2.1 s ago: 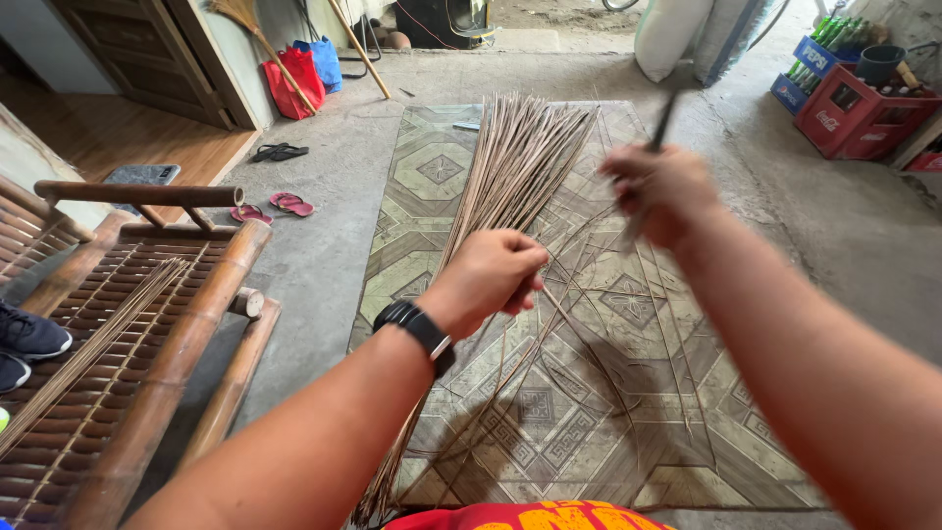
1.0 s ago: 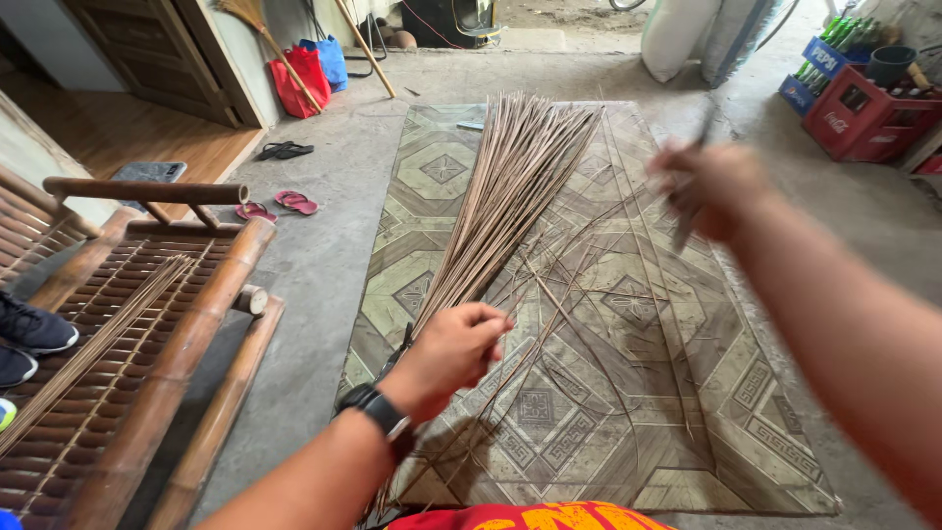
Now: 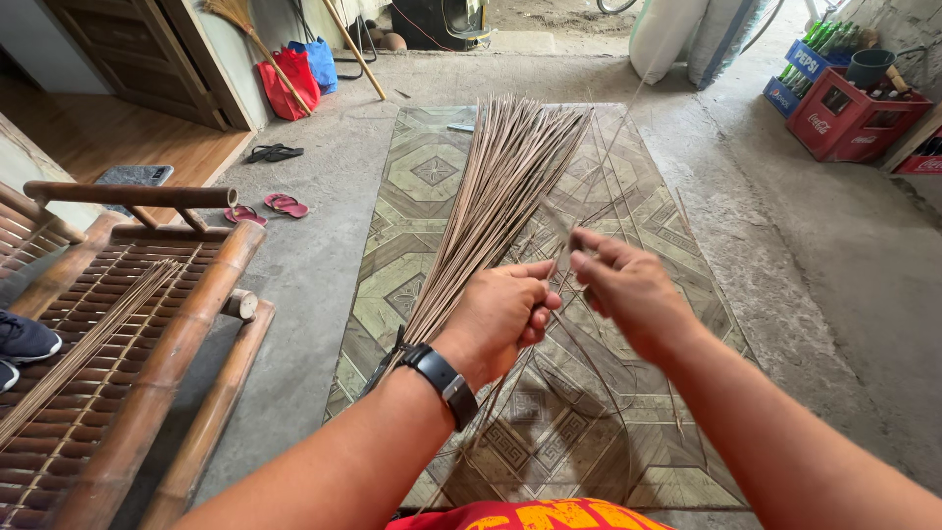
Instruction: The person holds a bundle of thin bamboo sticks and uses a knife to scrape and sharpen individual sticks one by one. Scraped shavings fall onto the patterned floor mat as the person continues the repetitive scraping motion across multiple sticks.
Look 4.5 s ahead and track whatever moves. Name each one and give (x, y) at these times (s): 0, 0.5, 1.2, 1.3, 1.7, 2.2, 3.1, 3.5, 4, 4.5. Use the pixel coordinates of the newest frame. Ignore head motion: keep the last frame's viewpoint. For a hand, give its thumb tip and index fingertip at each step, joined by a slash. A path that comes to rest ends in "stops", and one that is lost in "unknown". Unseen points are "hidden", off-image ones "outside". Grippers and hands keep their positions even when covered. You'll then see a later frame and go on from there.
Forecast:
knife with white handle: (577, 253) (551, 253) (627, 260) (614, 271) (584, 257) (639, 221) (613, 277) (706, 338) (686, 342) (639, 339)
thin bamboo stick: (559, 258) (544, 262) (552, 287) (546, 287) (542, 289) (549, 301) (592, 289) (701, 320) (692, 312) (692, 279)
left hand: (543, 290)/(552, 262) (537, 280)/(543, 253) (517, 344)/(526, 319) (513, 342)/(522, 318) (516, 349)/(528, 321) (499, 381)/(514, 351) (568, 268)/(575, 272) (428, 283)/(430, 281) (414, 294)/(410, 300) (423, 296)/(411, 300)
right hand: (573, 260)/(570, 237) (559, 265)/(555, 242) (612, 213)/(602, 227) (601, 224)/(592, 242) (579, 239)/(569, 236) (630, 186)/(621, 198) (586, 304)/(580, 307) (679, 338)/(692, 346) (659, 347)/(683, 356) (611, 340)/(625, 337)

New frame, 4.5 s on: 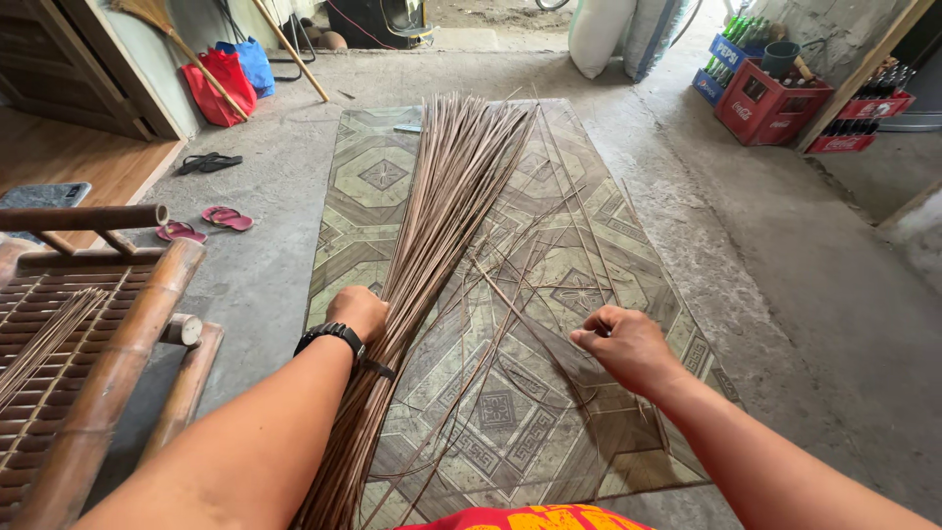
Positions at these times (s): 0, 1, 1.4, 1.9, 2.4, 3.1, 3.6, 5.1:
knife with white handle: (601, 333) (545, 370) (551, 376) (551, 369) (540, 340) (540, 351) (553, 357) (575, 304)
thin bamboo stick: hidden hidden hidden (411, 135) (433, 141) (417, 165) (406, 181) (392, 152)
left hand: (383, 305)/(371, 310) (378, 298)/(366, 297) (373, 287)/(365, 290) (403, 167)/(404, 170) (434, 171)/(430, 180) (420, 319)/(387, 306) (392, 320)/(368, 311) (397, 151)/(399, 159)
right hand: (573, 336)/(586, 331) (524, 385)/(536, 379) (529, 390)/(541, 386) (525, 387)/(533, 386) (515, 356)/(515, 359) (518, 371)/(519, 377) (529, 373)/(530, 379) (537, 304)/(539, 305)

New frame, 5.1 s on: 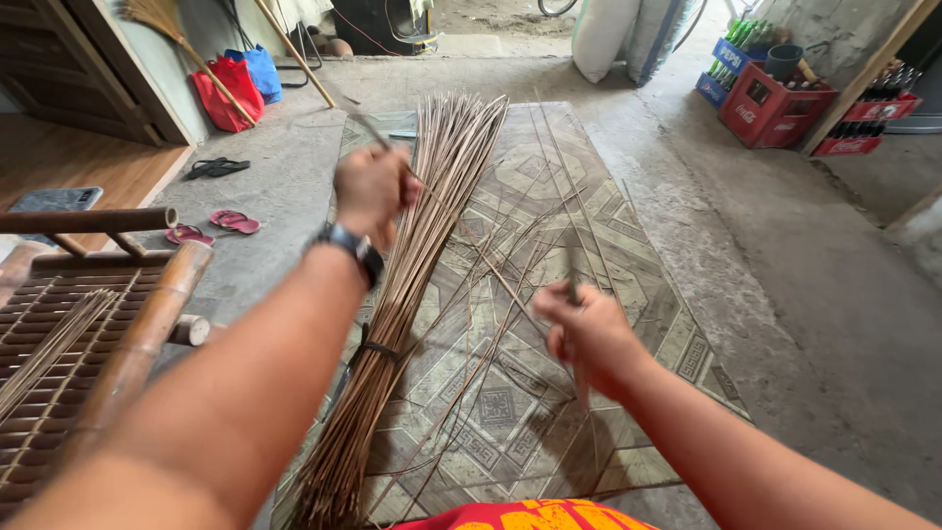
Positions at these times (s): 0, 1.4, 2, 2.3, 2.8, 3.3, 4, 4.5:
knife with white handle: (574, 302) (574, 261) (558, 222) (555, 203) (578, 199) (590, 204) (606, 204) (526, 282)
thin bamboo stick: (395, 153) (317, 189) (389, 225) (417, 229) (498, 219) (486, 271) (481, 264) (493, 242)
left hand: (399, 152)/(401, 160) (310, 174)/(308, 188) (393, 207)/(399, 220) (422, 216)/(428, 227) (449, 195)/(488, 228) (478, 279)/(488, 297) (477, 270)/(477, 275) (484, 245)/(491, 250)
right hand: (536, 302)/(539, 303) (534, 263)/(531, 268) (517, 216)/(520, 201) (519, 214)/(513, 187) (542, 184)/(541, 189) (560, 181)/(555, 196) (618, 166)/(575, 193) (518, 257)/(497, 251)

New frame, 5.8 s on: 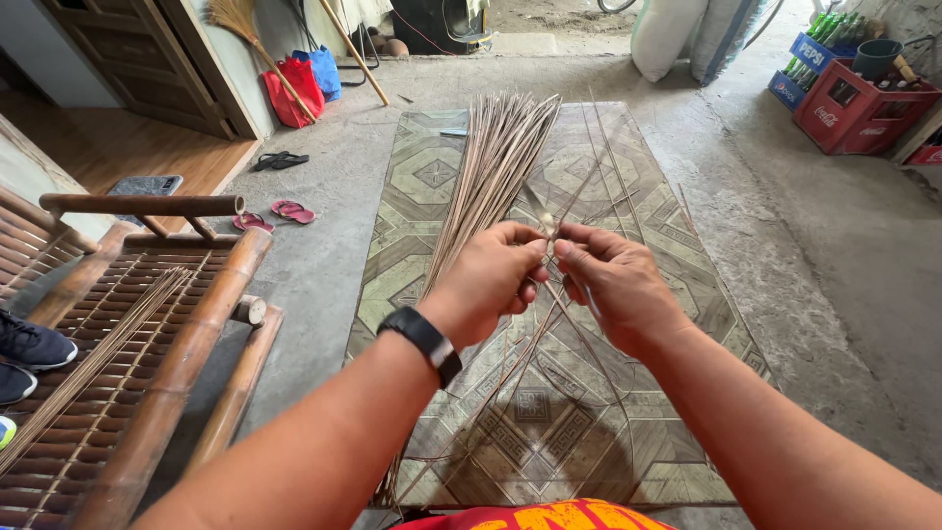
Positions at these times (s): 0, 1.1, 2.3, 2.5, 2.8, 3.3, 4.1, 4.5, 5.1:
knife with white handle: (553, 233) (587, 256) (563, 271) (549, 270) (567, 257) (563, 260) (609, 233) (621, 225) (625, 241)
thin bamboo stick: (548, 247) (515, 288) (536, 263) (535, 273) (544, 266) (537, 269) (527, 285) (511, 309) (482, 339)
left hand: (543, 243)/(549, 247) (494, 318)/(498, 308) (532, 268)/(535, 263) (530, 270)/(537, 262) (537, 272)/(544, 261) (530, 281)/(537, 268) (518, 306)/(527, 295) (494, 329)/(504, 319) (449, 370)/(459, 362)
right hand: (561, 244)/(548, 229) (574, 226)/(563, 235) (565, 267)/(550, 256) (557, 279)/(542, 256) (566, 264)/(557, 241) (565, 264)/(554, 243) (601, 215)/(595, 206) (613, 205)/(609, 196) (611, 221)/(608, 215)

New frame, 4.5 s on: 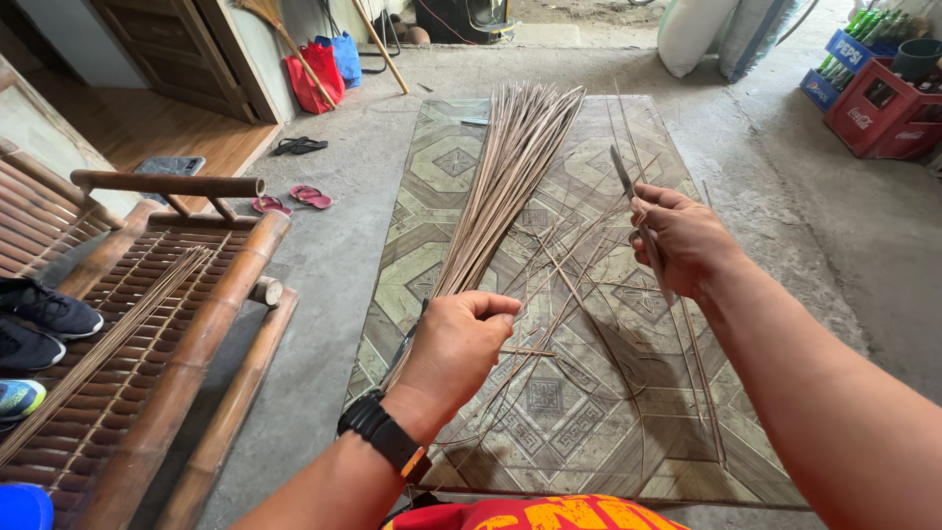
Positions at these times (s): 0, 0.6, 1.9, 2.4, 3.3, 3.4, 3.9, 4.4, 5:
knife with white handle: (642, 221) (644, 238) (654, 210) (633, 256) (632, 237) (635, 232) (637, 227) (628, 257) (626, 235)
thin bamboo stick: (527, 300) (496, 329) (535, 286) (533, 290) (538, 297) (536, 297) (514, 317) (487, 335) (516, 312)
left hand: (510, 318)/(521, 309) (463, 357)/(474, 350) (525, 301)/(523, 299) (525, 301)/(524, 299) (531, 308)/(531, 306) (526, 311)/(525, 310) (500, 329)/(500, 329) (476, 342)/(477, 345) (507, 322)/(512, 327)
right hand: (635, 200)/(631, 191) (631, 218)/(628, 211) (624, 188)/(623, 193) (633, 217)/(600, 239) (619, 219)/(614, 209) (624, 212)/(619, 201) (625, 205)/(622, 198) (611, 214)/(602, 240) (592, 221)/(591, 220)

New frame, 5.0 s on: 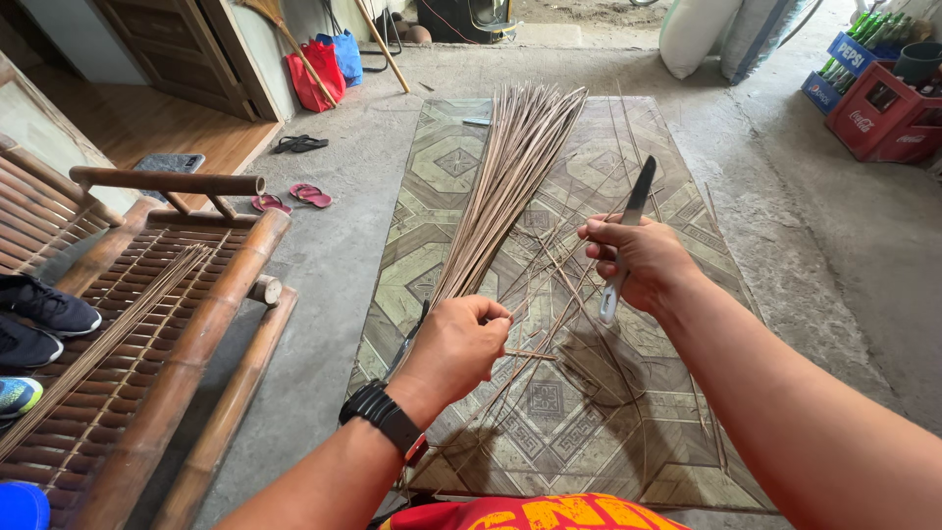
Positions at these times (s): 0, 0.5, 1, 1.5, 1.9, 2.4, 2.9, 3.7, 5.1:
knife with white handle: (627, 236) (625, 250) (652, 254) (597, 278) (581, 302) (589, 293) (648, 256) (636, 269) (674, 241)
thin bamboo stick: (515, 312) (522, 285) (476, 286) (556, 277) (551, 282) (545, 269) (543, 246) (556, 241) (562, 263)
left hand: (506, 322)/(511, 327) (514, 290)/(513, 292) (421, 245)/(423, 260) (501, 199)/(497, 178) (554, 262)/(556, 267) (551, 234)/(552, 252) (542, 246)/(549, 248) (554, 254)/(558, 252) (552, 269)/(560, 267)
right hand: (593, 221)/(592, 221) (584, 236)/(589, 236) (624, 286)/(639, 262) (557, 282)/(554, 283) (545, 293)/(545, 299) (554, 280)/(551, 285) (658, 219)/(626, 233) (620, 217)/(607, 228) (687, 208)/(655, 208)

